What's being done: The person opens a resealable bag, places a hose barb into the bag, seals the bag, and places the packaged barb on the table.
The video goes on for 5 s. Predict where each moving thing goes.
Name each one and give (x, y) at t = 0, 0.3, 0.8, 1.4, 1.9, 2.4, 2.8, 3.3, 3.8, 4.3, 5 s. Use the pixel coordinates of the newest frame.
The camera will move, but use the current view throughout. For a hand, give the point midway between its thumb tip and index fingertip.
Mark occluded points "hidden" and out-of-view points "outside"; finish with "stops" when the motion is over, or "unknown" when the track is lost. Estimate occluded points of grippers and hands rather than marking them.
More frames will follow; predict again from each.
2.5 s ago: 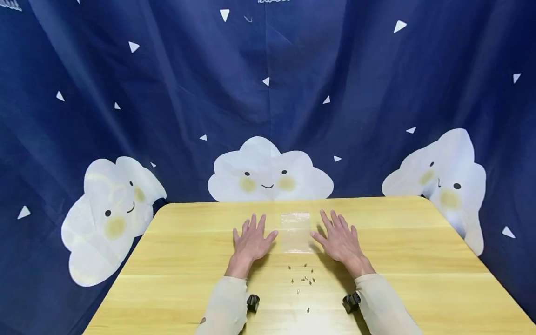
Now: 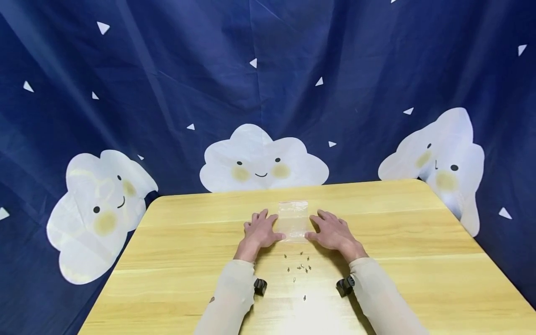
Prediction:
left hand: (280, 225) (280, 225) (276, 224) (281, 225) (282, 227) (284, 231) (286, 231) (292, 226) (291, 223) (292, 224) (293, 229)
right hand: (308, 224) (309, 222) (309, 218) (309, 227) (309, 227) (309, 220) (305, 223) (303, 221) (297, 223) stops

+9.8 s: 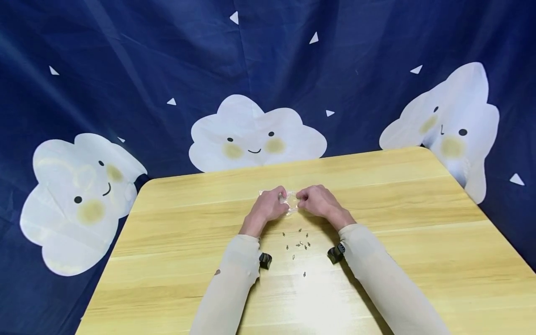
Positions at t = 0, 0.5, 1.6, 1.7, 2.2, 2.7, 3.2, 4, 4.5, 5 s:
right hand: (297, 200) (296, 201) (299, 199) (299, 199) (302, 201) (312, 212) (315, 232) (308, 269) (303, 278) (302, 280)

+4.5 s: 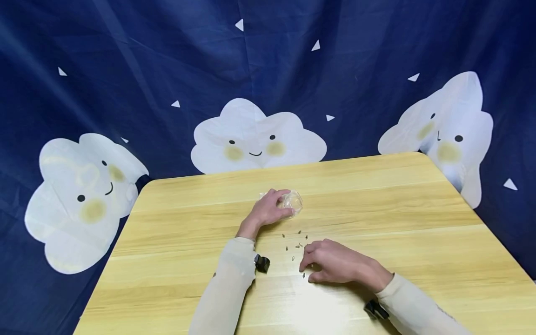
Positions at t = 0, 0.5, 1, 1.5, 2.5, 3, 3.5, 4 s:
small metal hose barb: (303, 275) (303, 275) (303, 276) (303, 276) (301, 232) (306, 207) (301, 200) (297, 202)
right hand: (303, 278) (301, 280) (302, 278) (302, 278) (302, 235) (307, 209) (300, 202) (297, 203)

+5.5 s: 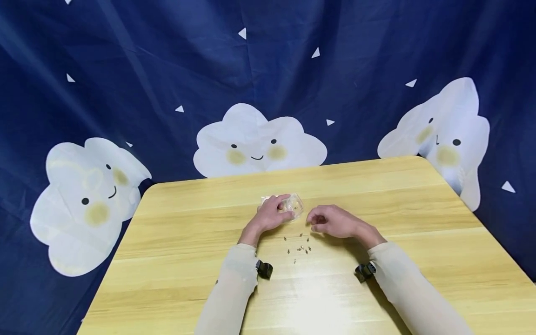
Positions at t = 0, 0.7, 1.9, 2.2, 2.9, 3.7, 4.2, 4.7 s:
small metal hose barb: (301, 234) (301, 234) (301, 234) (300, 234) (299, 233) (297, 205) (295, 204) hidden
right hand: (309, 227) (305, 235) (300, 237) (299, 238) (300, 236) (298, 207) (295, 204) (302, 208)

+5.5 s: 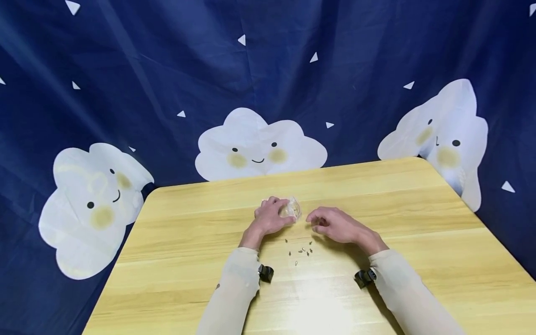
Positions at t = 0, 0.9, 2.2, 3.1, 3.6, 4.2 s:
small metal hose barb: (311, 243) (311, 243) (308, 239) (308, 210) (306, 204) (299, 205)
right hand: (309, 227) (310, 245) (311, 245) (308, 212) (306, 206) (300, 207)

